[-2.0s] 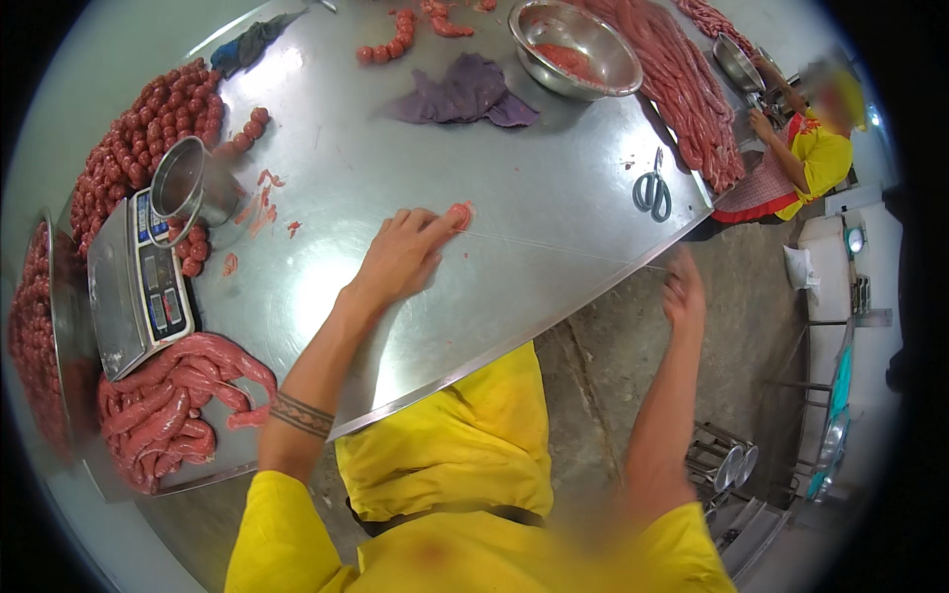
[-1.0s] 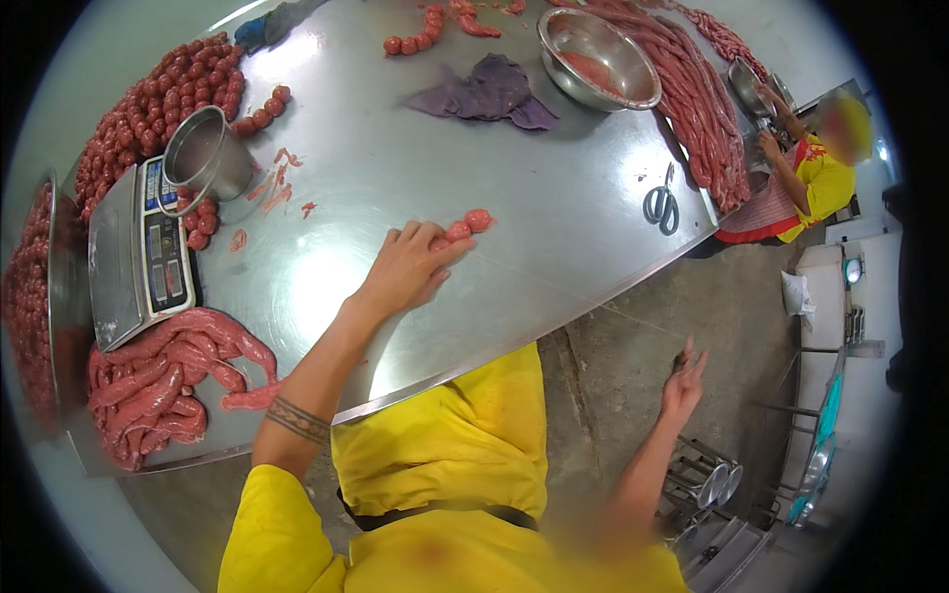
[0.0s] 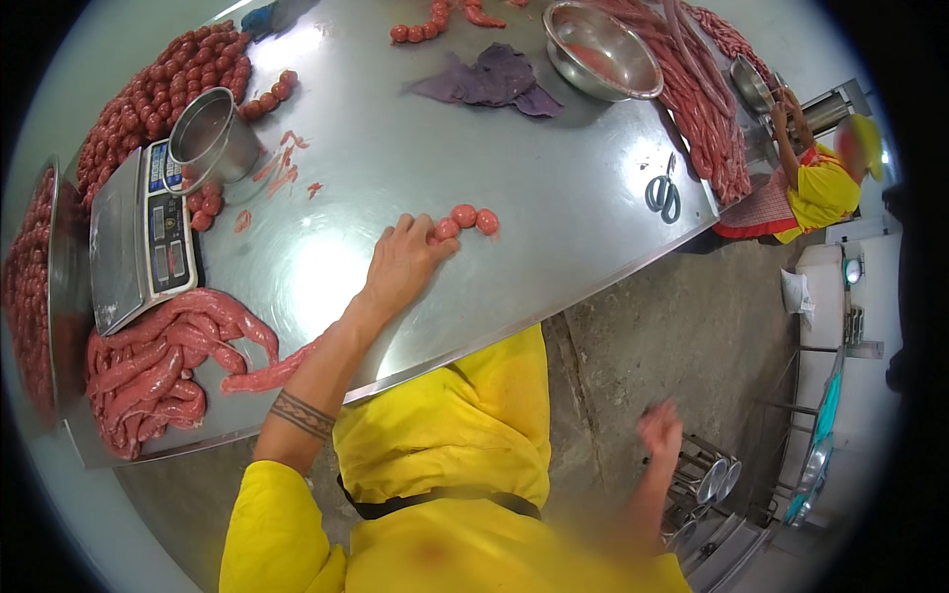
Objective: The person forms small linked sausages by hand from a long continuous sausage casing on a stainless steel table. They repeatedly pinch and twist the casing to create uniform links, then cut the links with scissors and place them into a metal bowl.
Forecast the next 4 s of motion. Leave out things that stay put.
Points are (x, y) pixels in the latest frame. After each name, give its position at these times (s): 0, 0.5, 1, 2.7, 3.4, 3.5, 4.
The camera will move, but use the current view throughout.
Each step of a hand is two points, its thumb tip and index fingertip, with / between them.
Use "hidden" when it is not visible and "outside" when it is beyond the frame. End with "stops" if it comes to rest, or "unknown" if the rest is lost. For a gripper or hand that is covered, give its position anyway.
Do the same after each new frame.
long pink sausage strand, partly tied into round links: (383, 282) (383, 278) (387, 287) (388, 288) (396, 298) (395, 295) (403, 293)
thin white string: (571, 348) (580, 387) (589, 427) (587, 381) (595, 426) (595, 427) (598, 451)
left hand: (438, 254)/(453, 244) (422, 251)/(409, 229) (436, 274)/(437, 265) (414, 264)/(409, 256) (408, 296)/(394, 263) (408, 292)/(394, 263) (416, 305)/(429, 292)
right hand: (665, 402)/(666, 391) (429, 306)/(426, 263) (641, 452)/(642, 442) (629, 419)/(620, 416) (479, 286)/(479, 251) (443, 305)/(435, 267) (644, 448)/(637, 445)

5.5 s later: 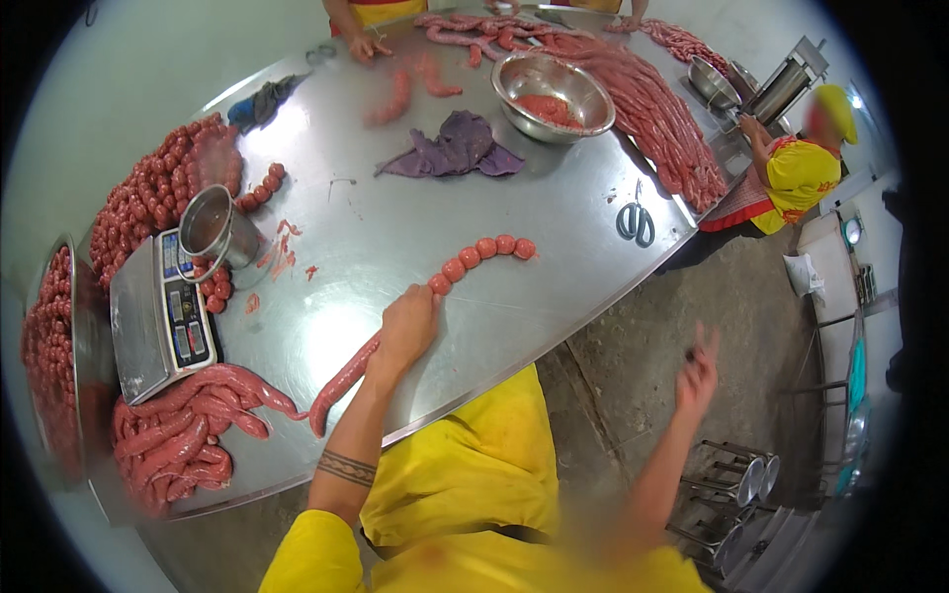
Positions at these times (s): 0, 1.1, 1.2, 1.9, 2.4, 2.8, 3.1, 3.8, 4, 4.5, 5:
long pink sausage strand, partly tied into round links: (424, 296) (435, 309) (435, 313) (440, 316) (433, 331) (448, 323) (448, 328) (445, 360) (445, 360) (430, 350) (449, 352)
thin white string: hidden (564, 303) (535, 299) (578, 397) (569, 395) (560, 394) (553, 419) (499, 396) (476, 386) (566, 432) (573, 411)
left hand: (435, 298)/(428, 303) (440, 315)/(437, 317) (442, 315)/(440, 317) (441, 312)/(439, 313) (432, 292)/(420, 287) (458, 312)/(447, 276) (453, 317)/(451, 290) (443, 318)/(433, 312) (456, 337)/(438, 318) (439, 335)/(436, 303) (455, 316)/(455, 295)
right hand: (701, 364)/(715, 333) (671, 291)/(670, 281) (583, 279)/(596, 255) (672, 450)/(672, 443) (452, 312)/(450, 296) (655, 450)/(650, 446) (635, 469)/(632, 471) (462, 351)/(456, 326) (531, 451)/(525, 401) (624, 460)/(615, 461) (656, 448)/(656, 430)

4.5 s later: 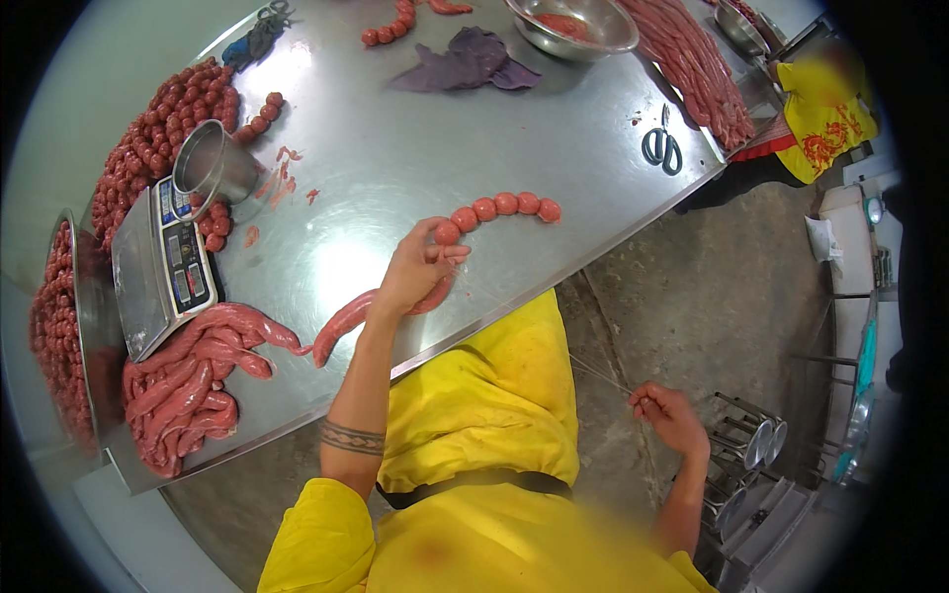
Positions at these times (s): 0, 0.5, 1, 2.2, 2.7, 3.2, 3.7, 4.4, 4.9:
long pink sausage strand, partly tied into round links: (442, 274) (462, 276) (454, 298) (459, 301) (435, 163) (438, 176) (433, 177) (437, 185) (442, 167)
thin white string: (586, 368) (592, 347) hidden (522, 249) (522, 249) (522, 249) (522, 249) (522, 249) (556, 232)
left hand: (450, 257)/(448, 224) (468, 235)/(468, 215) (446, 242)/(449, 245) (342, 331)/(329, 336) (311, 262)/(297, 247) (455, 178)/(436, 172) (339, 291)/(319, 271) (343, 311)/(323, 292) (454, 189)/(472, 182)
right hand: (645, 403)/(635, 404) (676, 394)/(676, 375) (471, 271)/(463, 250) (579, 263)/(584, 230) (557, 155)/(550, 135) (516, 156)/(513, 136) (521, 146)/(508, 120) (506, 212)/(514, 194) (657, 331)/(654, 312)

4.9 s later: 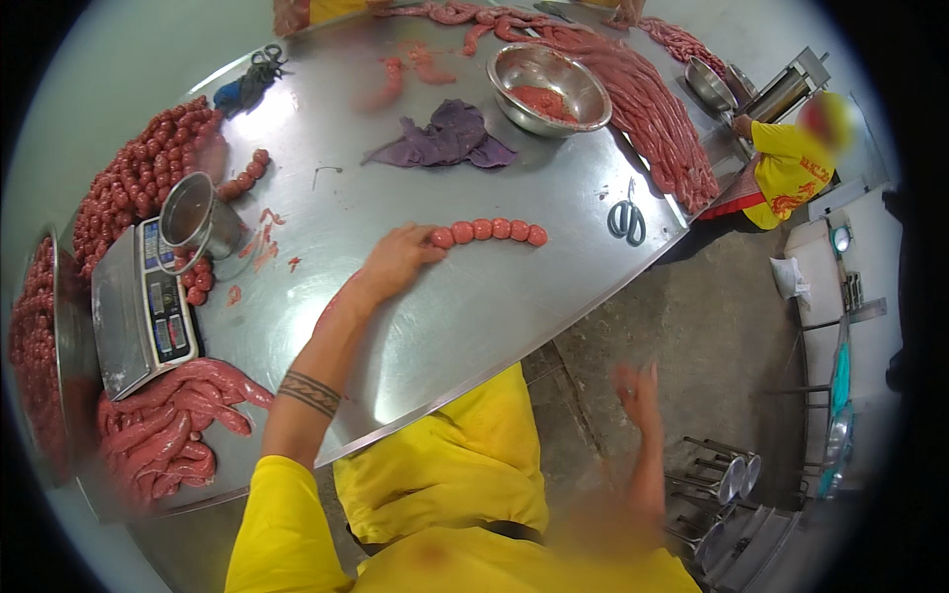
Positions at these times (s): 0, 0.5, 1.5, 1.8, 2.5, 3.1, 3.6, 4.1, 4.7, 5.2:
long pink sausage strand, partly tied into round links: (418, 242) (413, 257) (410, 265) (394, 276) (394, 268) (393, 280) (383, 267) (397, 268) stops
thin white string: (523, 301) (548, 287) hidden hidden (559, 399) (554, 363) (488, 329) (579, 439) (569, 431) (569, 413)
left hand: (428, 264)/(446, 257) (405, 274)/(415, 233) (397, 285)/(422, 268) (387, 288)/(377, 245) (389, 289)/(403, 276) (385, 289)/(382, 278) (381, 279)/(368, 274) (395, 288)/(392, 280) (382, 295)/(389, 287) (379, 299)/(392, 271)
right hand: (621, 390)/(617, 373) (614, 273)/(623, 257) (663, 428)/(670, 410) (548, 263)/(562, 231) (659, 465)/(653, 467) (607, 429)/(609, 409) (393, 281)/(394, 268) (661, 477)/(655, 479) (649, 485)/(646, 482) (616, 211)/(621, 200)

